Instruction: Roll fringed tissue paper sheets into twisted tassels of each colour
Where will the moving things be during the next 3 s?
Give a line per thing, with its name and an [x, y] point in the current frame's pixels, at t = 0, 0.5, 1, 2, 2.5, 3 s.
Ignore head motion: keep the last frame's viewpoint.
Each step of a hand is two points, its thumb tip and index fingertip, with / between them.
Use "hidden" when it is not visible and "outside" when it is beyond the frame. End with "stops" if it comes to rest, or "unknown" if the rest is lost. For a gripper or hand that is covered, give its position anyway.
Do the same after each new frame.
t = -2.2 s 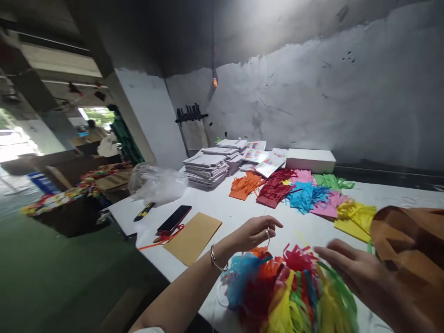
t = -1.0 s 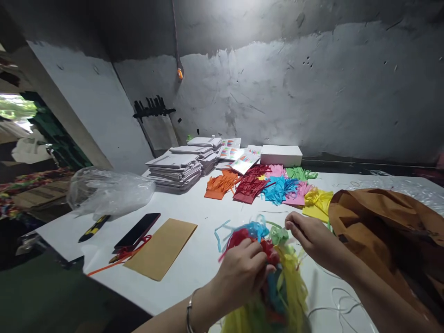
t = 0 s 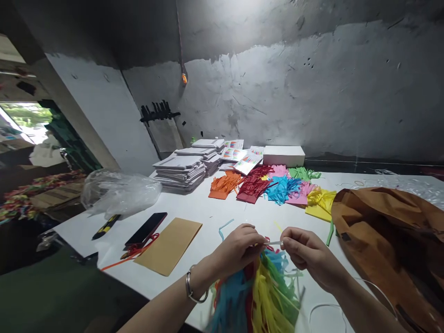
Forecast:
multicoloured tissue tassel bunch: [258, 291] [215, 256] [191, 226] [256, 295] [273, 287] [283, 285]
left hand: [263, 246]/[266, 252] [217, 212]/[216, 218] [193, 198]/[193, 200] [282, 264]/[289, 241] [270, 295]/[266, 232] [280, 322]/[276, 241]
right hand: [281, 237]/[284, 250] [349, 242]/[353, 257] unknown

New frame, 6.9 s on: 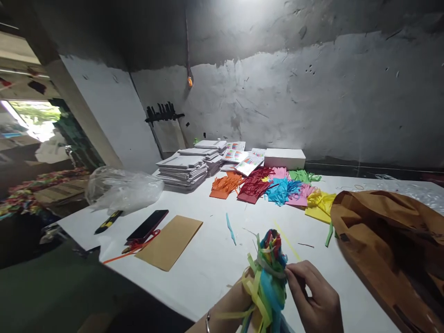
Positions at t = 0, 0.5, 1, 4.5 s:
multicoloured tissue tassel bunch: [268, 282] [266, 290] [264, 278] [308, 295]
right hand: [288, 275]/[283, 278] [281, 286]/[275, 294] [274, 270]/[273, 258] unknown

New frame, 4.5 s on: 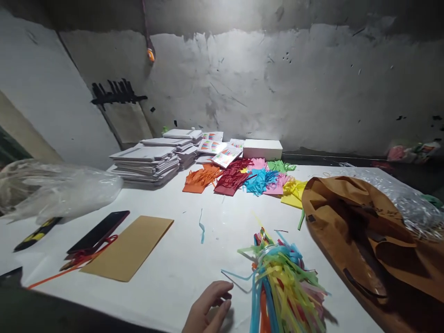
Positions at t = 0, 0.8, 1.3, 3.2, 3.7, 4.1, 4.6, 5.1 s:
white printed packaging box: hidden hidden [219, 243] outside outside outside outside outside

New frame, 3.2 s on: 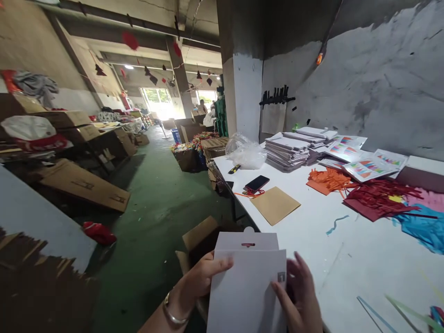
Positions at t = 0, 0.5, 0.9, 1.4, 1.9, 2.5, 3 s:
white printed packaging box: [247, 291] [232, 280] [204, 274] [231, 266] [241, 294] [239, 290] [223, 283]
right hand: [280, 279]/[289, 257] [251, 250]/[244, 254] [256, 264]/[254, 261] [224, 312]/[231, 266] [276, 292]/[288, 273] [260, 270]/[253, 269] [261, 282]/[256, 261]

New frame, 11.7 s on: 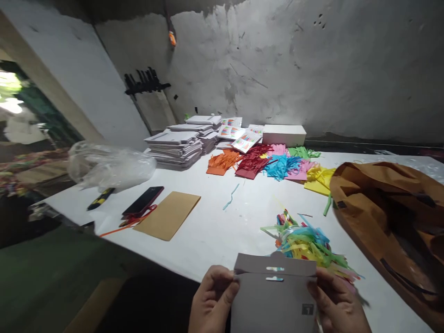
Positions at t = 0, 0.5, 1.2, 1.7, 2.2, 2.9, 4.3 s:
white printed packaging box: [275, 301] [277, 295] [270, 298] [277, 293] [278, 300] [271, 312] [265, 312]
left hand: [237, 282]/[229, 285] [241, 283]/[246, 280] [232, 267]/[232, 284] [242, 266]/[252, 246] [235, 271]/[249, 280] [253, 270]/[265, 261] [262, 254]/[272, 249]

